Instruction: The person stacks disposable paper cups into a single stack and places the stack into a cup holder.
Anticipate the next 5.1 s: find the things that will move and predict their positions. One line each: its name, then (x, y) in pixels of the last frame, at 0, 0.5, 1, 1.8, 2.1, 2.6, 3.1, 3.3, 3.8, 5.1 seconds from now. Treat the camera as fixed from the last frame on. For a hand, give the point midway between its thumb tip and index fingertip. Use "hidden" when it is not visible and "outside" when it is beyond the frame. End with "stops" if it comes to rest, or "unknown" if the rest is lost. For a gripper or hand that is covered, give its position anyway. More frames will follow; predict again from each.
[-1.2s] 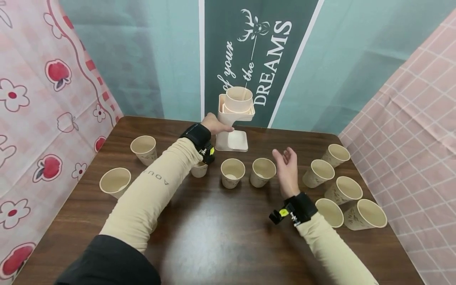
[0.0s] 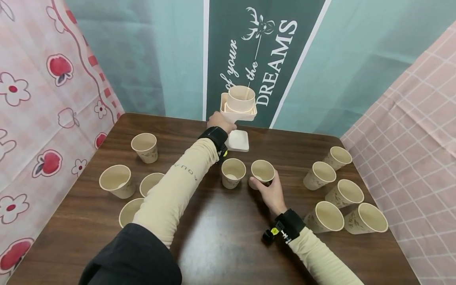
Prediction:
beige paper cup: (261, 173) (262, 175) (262, 187) (251, 206) (247, 211) (244, 215) stops
left hand: (233, 121) (232, 121) (230, 125) (225, 133) (223, 135) (220, 135) (218, 132) (214, 142) (153, 180) (138, 211)
right hand: (264, 173) (264, 175) (264, 187) (251, 207) (247, 213) (244, 217) stops

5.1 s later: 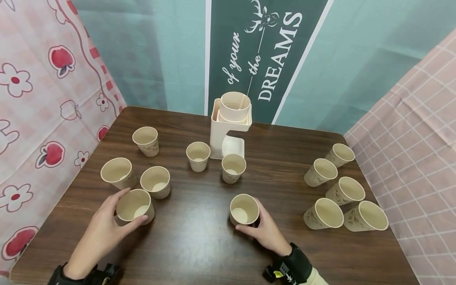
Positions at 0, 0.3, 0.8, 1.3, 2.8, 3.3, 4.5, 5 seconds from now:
beige paper cup: (135, 207) (134, 201) (157, 183) (214, 178) (240, 199) stops
left hand: (138, 205) (138, 198) (163, 181) (223, 178) (249, 199) (247, 203) (227, 183) (182, 169)
right hand: (243, 214) (243, 214) (244, 213) (243, 212) (240, 206) stops

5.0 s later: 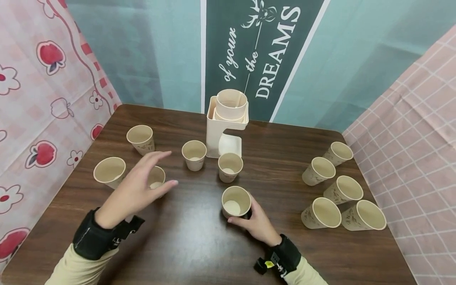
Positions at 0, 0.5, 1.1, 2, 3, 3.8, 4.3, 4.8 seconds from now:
beige paper cup: (155, 179) (155, 179) (154, 179) (152, 181) (154, 182) (168, 179) (189, 179) (214, 180)
left hand: (177, 169) (163, 175) (164, 176) (158, 179) (160, 179) (176, 177) (197, 178) (224, 181)

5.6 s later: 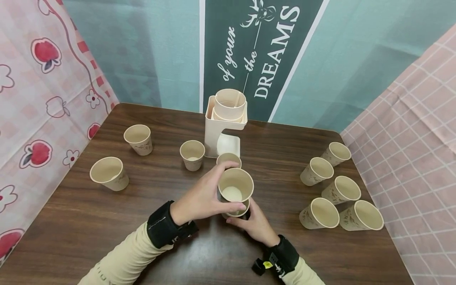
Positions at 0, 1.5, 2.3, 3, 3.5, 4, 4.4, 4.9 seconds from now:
beige paper cup: (235, 187) (234, 200) stops
left hand: (245, 187) (243, 202) (243, 204) (242, 204) (227, 180) (176, 159) (119, 155) (108, 164)

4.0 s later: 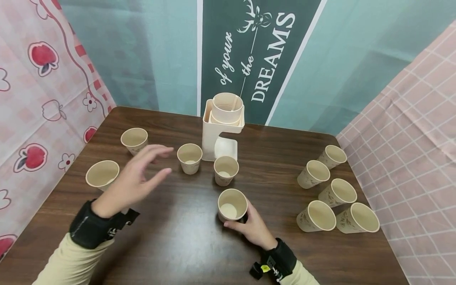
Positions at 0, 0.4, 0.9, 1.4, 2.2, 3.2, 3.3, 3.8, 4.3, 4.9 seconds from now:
beige paper cup: (104, 175) (104, 175) (107, 176) (107, 177) (112, 178) (147, 174) (154, 175) (196, 177) (230, 188) (236, 197)
left hand: (173, 162) (116, 158) (104, 167) (106, 173) (112, 172) (153, 172) (160, 171) (203, 175) (239, 189) (245, 195)

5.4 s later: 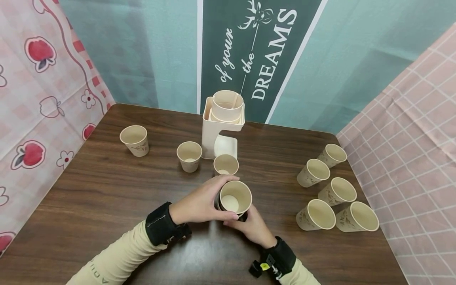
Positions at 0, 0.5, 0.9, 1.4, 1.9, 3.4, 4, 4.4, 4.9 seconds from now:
left hand: (243, 199) (239, 202) (238, 203) (238, 203) (221, 182) (133, 125) (135, 131) stops

